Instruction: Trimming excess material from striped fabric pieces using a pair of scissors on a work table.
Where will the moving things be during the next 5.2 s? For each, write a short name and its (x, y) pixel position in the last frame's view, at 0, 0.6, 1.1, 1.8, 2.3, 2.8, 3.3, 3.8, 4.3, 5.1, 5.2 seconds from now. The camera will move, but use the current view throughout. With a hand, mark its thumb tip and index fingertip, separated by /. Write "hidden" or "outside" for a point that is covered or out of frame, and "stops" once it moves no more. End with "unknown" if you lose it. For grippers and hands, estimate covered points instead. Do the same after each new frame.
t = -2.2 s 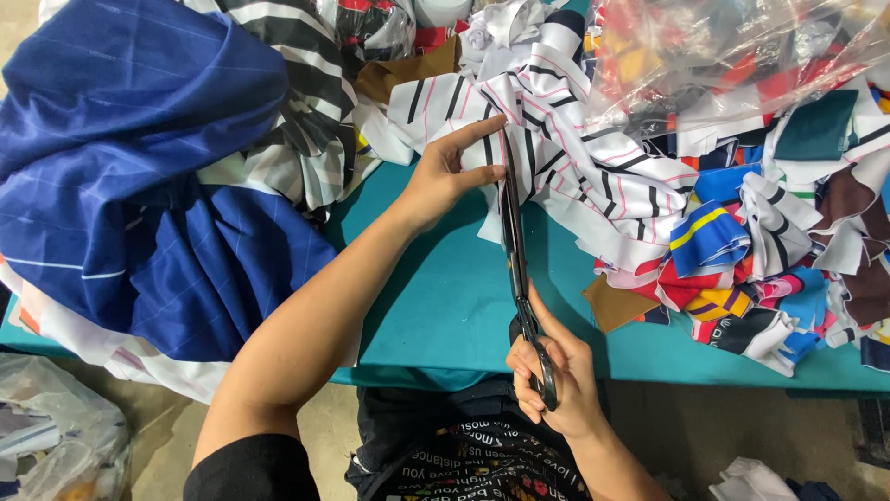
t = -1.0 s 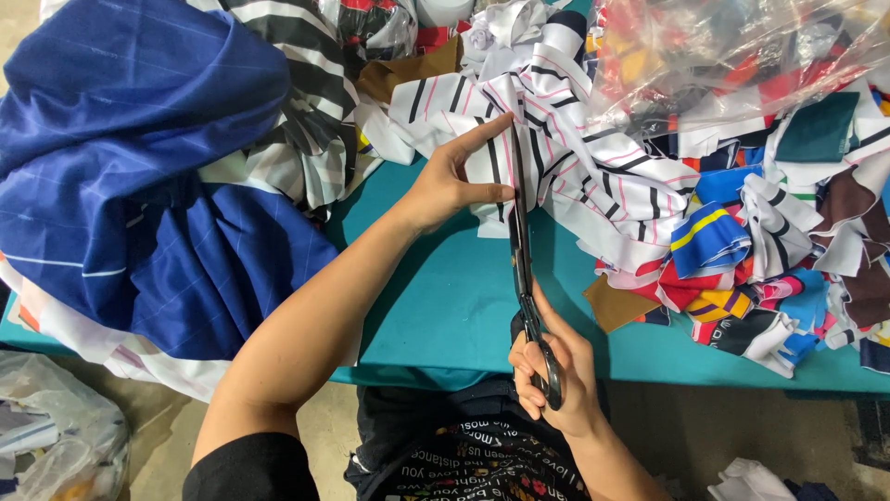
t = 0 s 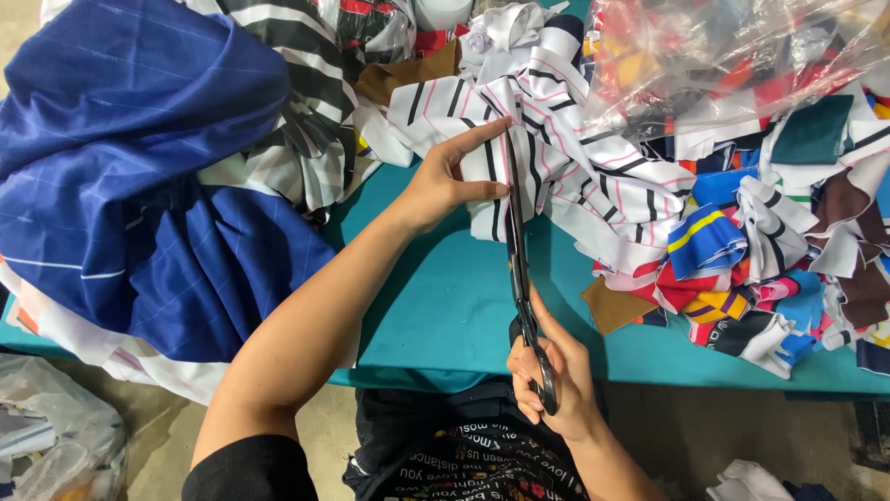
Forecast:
left hand: (503, 191)/(508, 122) (500, 188)/(506, 122) (502, 193)/(507, 124) (491, 188)/(495, 117) (501, 199)/(505, 119) (495, 180)/(500, 116) (490, 159)/(496, 113) (497, 188)/(500, 112) (488, 147)/(496, 119) (493, 175)/(500, 122) (492, 171)/(498, 122)

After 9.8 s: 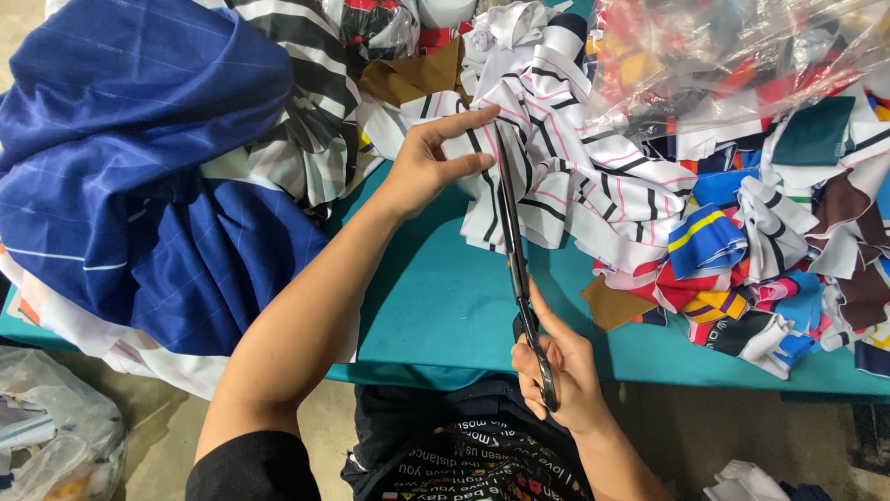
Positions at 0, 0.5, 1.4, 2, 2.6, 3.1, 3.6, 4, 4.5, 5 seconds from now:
large black scissors: (517, 267) (514, 269) (542, 292) (561, 162) (534, 136) (554, 138) (550, 125) (556, 123) (528, 150) (541, 162)
white fabric with black and pink stripes: (541, 159) (541, 160) (541, 162) (535, 161) (520, 160) (531, 166) (537, 161) (537, 158) (541, 153) (531, 155)
left hand: (490, 161)/(496, 111) (493, 183)/(500, 114) (443, 111)/(467, 120) (481, 153)/(501, 132) (471, 175)/(475, 122) (480, 168)/(504, 162) (464, 147)/(493, 132) (472, 155)/(501, 153) (472, 160)/(498, 154) (464, 155)/(489, 143)
right hand: (514, 347)/(528, 279) (512, 349)/(526, 280) (555, 385)/(555, 297) (551, 253)/(580, 195) (571, 189)/(576, 150) (542, 196)/(570, 155) (556, 188)/(576, 152) (540, 198)/(561, 145) (556, 231)/(515, 180) (576, 237)/(526, 206)

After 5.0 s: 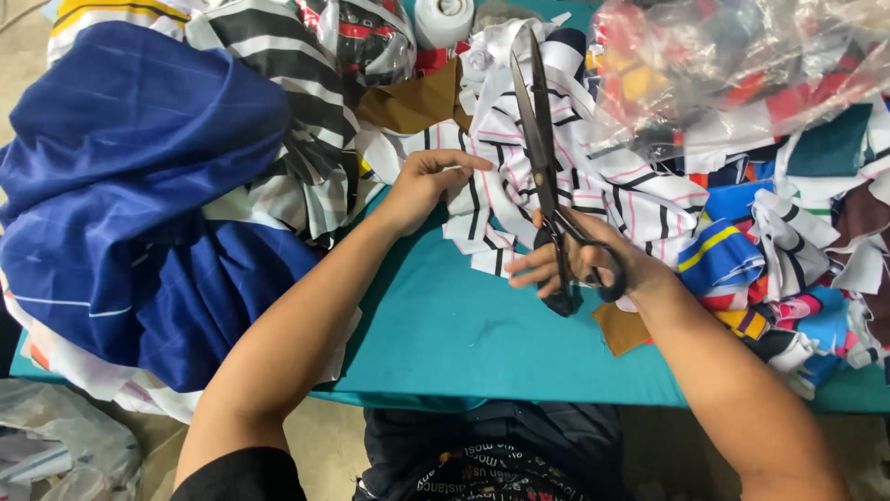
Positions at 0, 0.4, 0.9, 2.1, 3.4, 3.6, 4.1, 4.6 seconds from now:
large black scissors: (544, 181) (542, 204) (563, 230) (492, 230) stops
left hand: (464, 175)/(489, 162) (454, 158)/(451, 112) (451, 156)/(444, 102) (451, 155)/(440, 93) (461, 181)/(437, 97) (463, 183)/(439, 96) (461, 182)/(436, 96) (449, 154)/(436, 93)
right hand: (583, 258)/(530, 224) (654, 247)/(527, 226) (679, 264)/(552, 252) (522, 294)/(482, 261) (503, 303)/(481, 260) (502, 301)/(482, 261) (497, 302)/(481, 262) (492, 308)/(476, 263)

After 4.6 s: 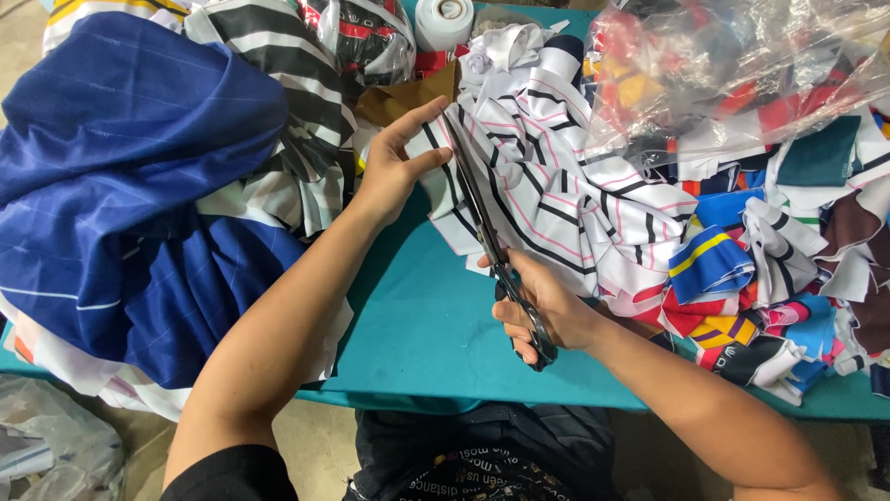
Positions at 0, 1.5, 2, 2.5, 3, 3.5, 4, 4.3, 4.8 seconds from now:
left hand: (450, 154)/(439, 94) (458, 156)/(446, 93) (462, 170)/(442, 94) (462, 181)/(440, 97) (464, 176)/(441, 94) (439, 136)/(435, 93) (456, 164)/(450, 98) (460, 170)/(448, 94) (467, 182)/(444, 99)
right hand: (488, 309)/(474, 264) (495, 303)/(480, 262) (488, 307)/(478, 267) (491, 304)/(481, 262) (487, 301)/(476, 263) (499, 316)/(468, 256) (511, 334)/(463, 279) (539, 294)/(476, 273) (530, 323)/(476, 270)

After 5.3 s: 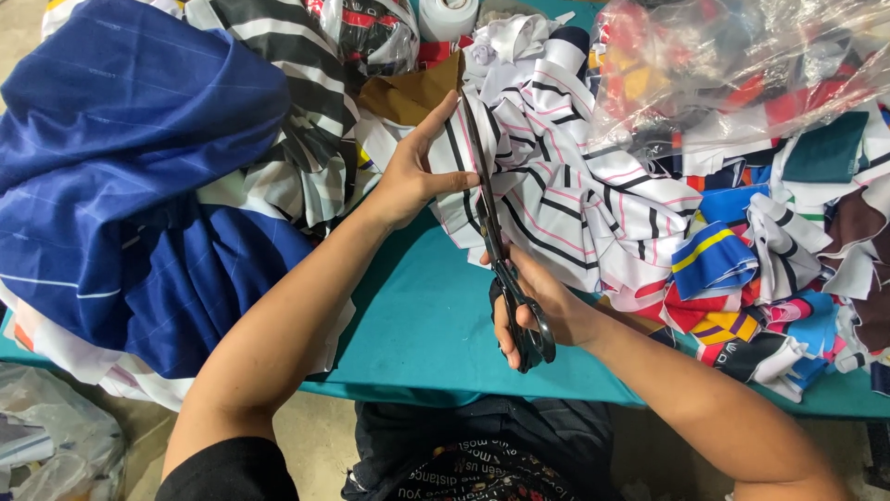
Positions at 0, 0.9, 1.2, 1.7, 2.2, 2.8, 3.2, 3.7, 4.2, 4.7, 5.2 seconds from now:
left hand: (476, 181)/(451, 91) (476, 182)/(455, 93) (477, 182)/(456, 93) (478, 186)/(456, 94) (477, 183)/(455, 92) (455, 148)/(445, 88) (468, 173)/(453, 89) (454, 141)/(449, 91) (461, 158)/(447, 85) (470, 167)/(451, 89) (451, 147)/(446, 87)
right hand: (520, 322)/(476, 265) (521, 315)/(479, 267) (519, 312)/(478, 264) (522, 312)/(480, 263) (504, 314)/(478, 263) (511, 319)/(474, 264) (514, 317)/(477, 259) (500, 318)/(476, 262) (511, 319)/(477, 259) (507, 312)/(477, 259) (505, 307)/(476, 259)

